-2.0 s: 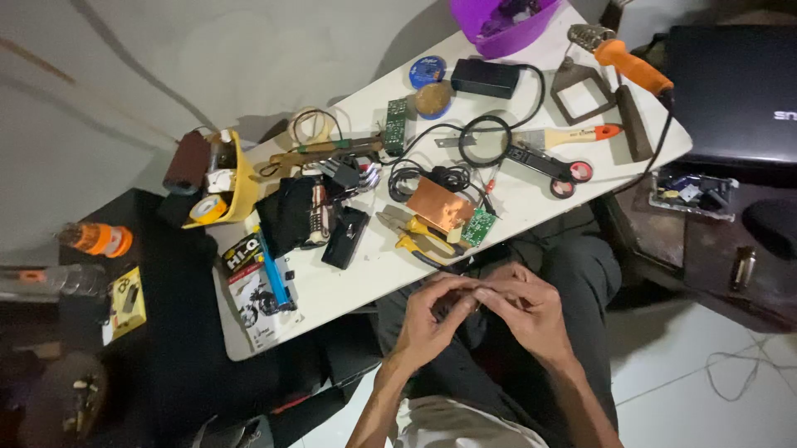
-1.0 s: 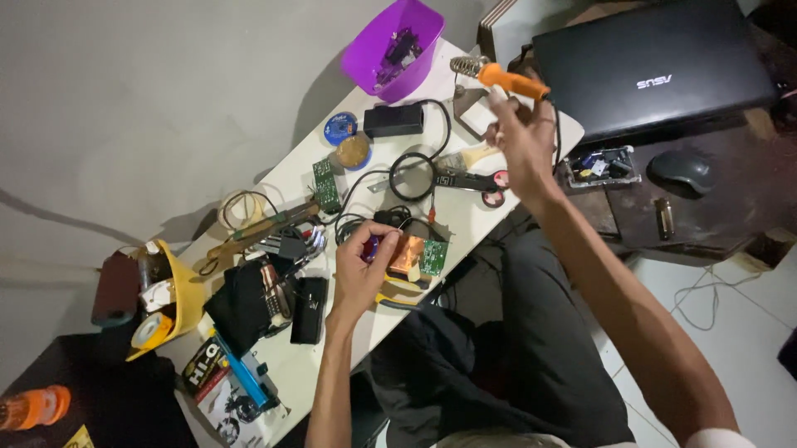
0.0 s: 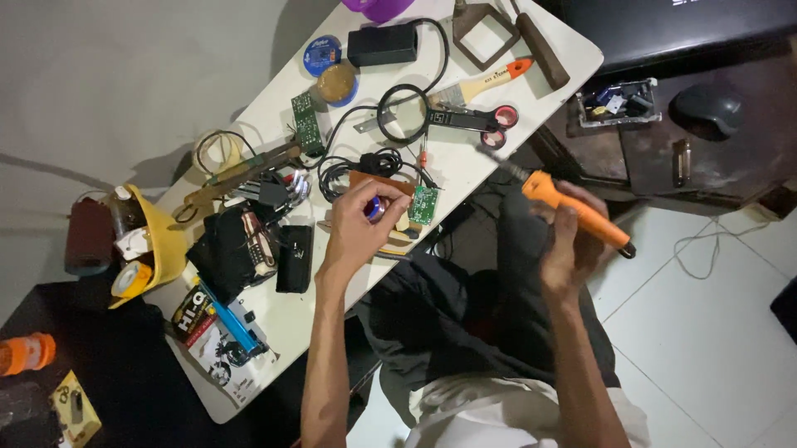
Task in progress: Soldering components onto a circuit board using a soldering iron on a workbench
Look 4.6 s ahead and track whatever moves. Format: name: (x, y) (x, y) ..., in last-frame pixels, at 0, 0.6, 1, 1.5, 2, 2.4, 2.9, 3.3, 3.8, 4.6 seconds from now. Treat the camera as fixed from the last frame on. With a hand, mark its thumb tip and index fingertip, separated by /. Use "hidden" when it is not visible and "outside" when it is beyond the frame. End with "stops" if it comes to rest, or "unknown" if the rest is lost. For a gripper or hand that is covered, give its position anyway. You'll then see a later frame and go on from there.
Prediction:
orange soldering iron: (557, 199) (570, 184) (544, 194) (542, 207) (536, 208) (533, 209) (531, 205) (533, 209) (541, 205) (528, 212)
small blue solder wire spool: (374, 208) (398, 169) (400, 170) (403, 170) (403, 170) (402, 170) (407, 169) (409, 167) (402, 170) (400, 171)
left hand: (409, 202)/(404, 200) (419, 187)/(414, 183) (418, 183)/(417, 183) (420, 187)/(417, 186) (420, 181)/(418, 179) (419, 185)/(416, 182) (423, 184)/(421, 180) (422, 182)/(418, 187) stops
right hand: (571, 204)/(571, 191) (586, 174)/(574, 178) (562, 182)/(545, 185) (562, 197)/(548, 196) (544, 196)/(531, 197) (543, 200)/(534, 202) (558, 196)/(542, 200) (561, 198)/(549, 204) (559, 200)/(556, 196) (537, 202)/(535, 200)

